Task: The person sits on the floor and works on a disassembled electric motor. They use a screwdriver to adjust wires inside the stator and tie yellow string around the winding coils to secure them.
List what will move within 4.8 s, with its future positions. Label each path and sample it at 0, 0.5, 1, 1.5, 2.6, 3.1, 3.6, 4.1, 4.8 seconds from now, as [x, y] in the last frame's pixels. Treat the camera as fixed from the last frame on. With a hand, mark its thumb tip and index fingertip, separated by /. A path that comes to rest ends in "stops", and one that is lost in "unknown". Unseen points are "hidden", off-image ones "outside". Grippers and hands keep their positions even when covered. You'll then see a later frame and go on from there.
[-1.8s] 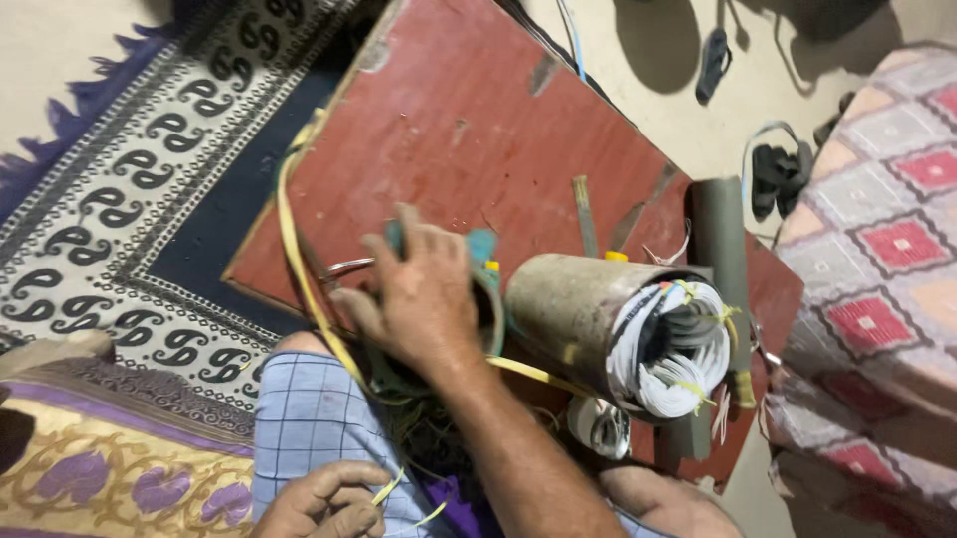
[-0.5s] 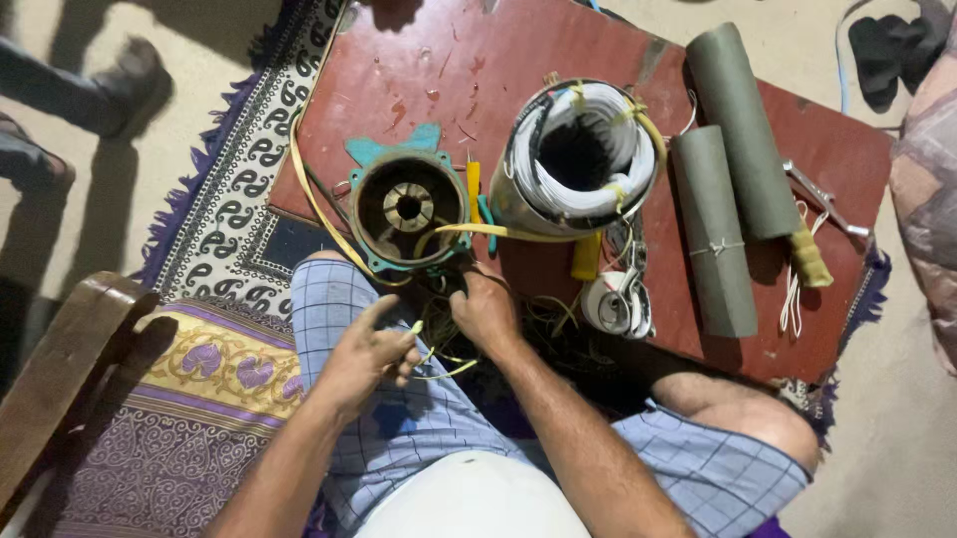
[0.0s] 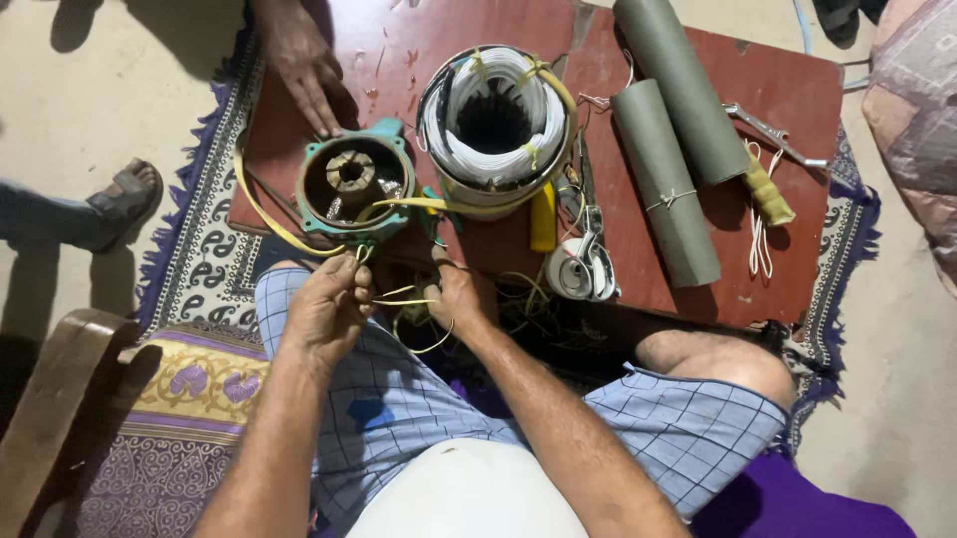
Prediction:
green-handled screwdriver with bent shaft: [297, 161] [297, 161] [312, 126] [333, 115] [426, 327] [454, 321] [508, 292] [549, 260] [576, 182]
yellow tying string: [392, 299] [402, 309] [407, 295] [378, 322] [419, 302] [428, 300] [403, 296] [396, 243] [412, 221]
left hand: [356, 247]/[365, 246] [365, 248]/[362, 234] [383, 275]/[377, 249] [337, 331]/[348, 302] [395, 340]/[415, 339] [422, 348]/[433, 336] [386, 282]/[394, 291] [393, 177]/[403, 181] [413, 181]/[423, 186]
right hand: [423, 283]/[430, 238] [401, 257]/[406, 248] [307, 132]/[312, 118] [339, 147]/[348, 135] [393, 336]/[398, 320] [430, 330]/[442, 330] [480, 306]/[496, 296] [533, 266]/[554, 251] [548, 182]/[566, 174]

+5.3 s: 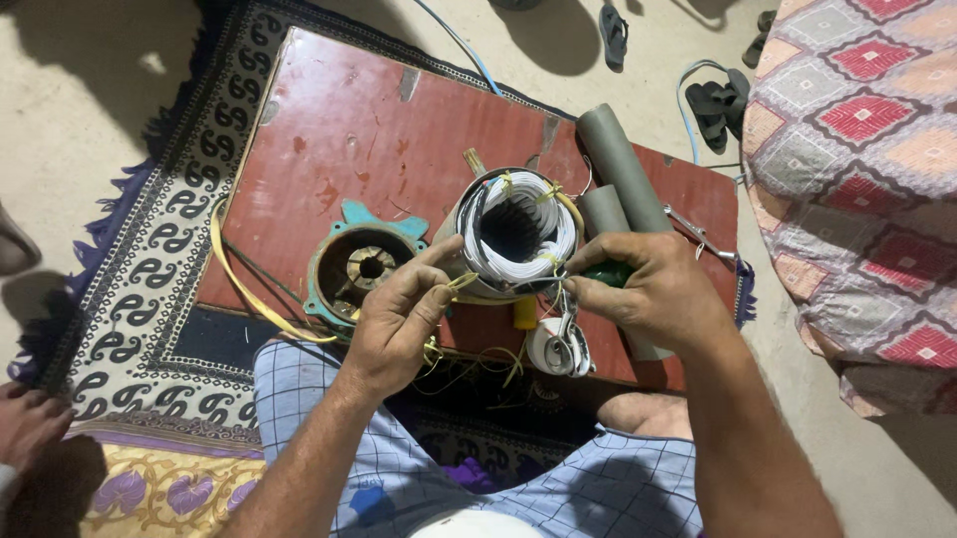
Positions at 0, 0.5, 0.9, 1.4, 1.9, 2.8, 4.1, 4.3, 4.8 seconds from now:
green-handled screwdriver with bent shaft: [580, 275] [578, 280] [579, 296] [581, 285] [569, 262] [489, 294] hidden hidden [478, 294]
yellow tying string: [434, 341] [436, 339] [422, 324] [431, 320] [431, 320] [428, 316] [479, 202] stops
left hand: [446, 290]/[451, 292] [440, 289]/[446, 293] [451, 220]/[460, 218] [482, 195]/[494, 193] [485, 195]/[495, 192] [479, 202]/[487, 201] [466, 209]/[474, 206] stops
right hand: [568, 288]/[569, 272] [567, 288]/[567, 279] [565, 299]/[566, 292] [567, 285]/[566, 283] [558, 268]/[564, 266] [459, 376]/[453, 365] [348, 296]/[363, 287] [339, 303]/[362, 300] [360, 318]/[384, 315]

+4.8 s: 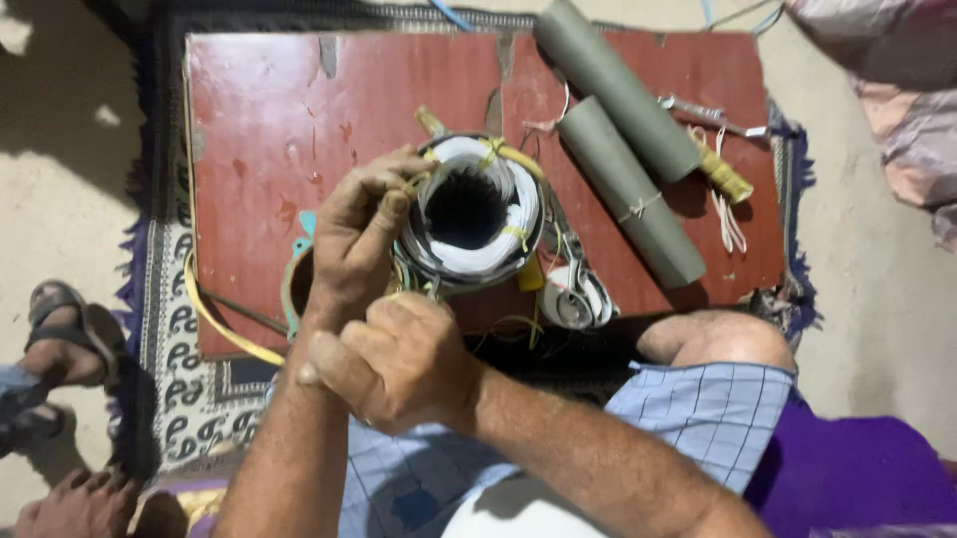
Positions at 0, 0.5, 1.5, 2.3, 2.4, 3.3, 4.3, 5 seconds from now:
green-handled screwdriver with bent shaft: [434, 294] hidden hidden hidden hidden [463, 269] hidden [458, 312]
yellow tying string: [411, 187] [412, 184] [411, 266] [409, 253] [415, 253] [424, 232] [409, 227] [403, 195]
left hand: [406, 196]/[409, 191] [407, 195]/[410, 189] [396, 253]/[405, 264] [397, 232]/[411, 254] [402, 231]/[422, 260] [417, 223]/[422, 233] [393, 213]/[411, 230] [397, 210]/[410, 215]
right hand: [303, 367]/[331, 353] [363, 321]/[362, 311] [562, 230]/[565, 200] [549, 215]/[552, 194] [550, 219]/[552, 198] [573, 232]/[578, 216] [555, 221]/[563, 208] [443, 396]/[450, 379]

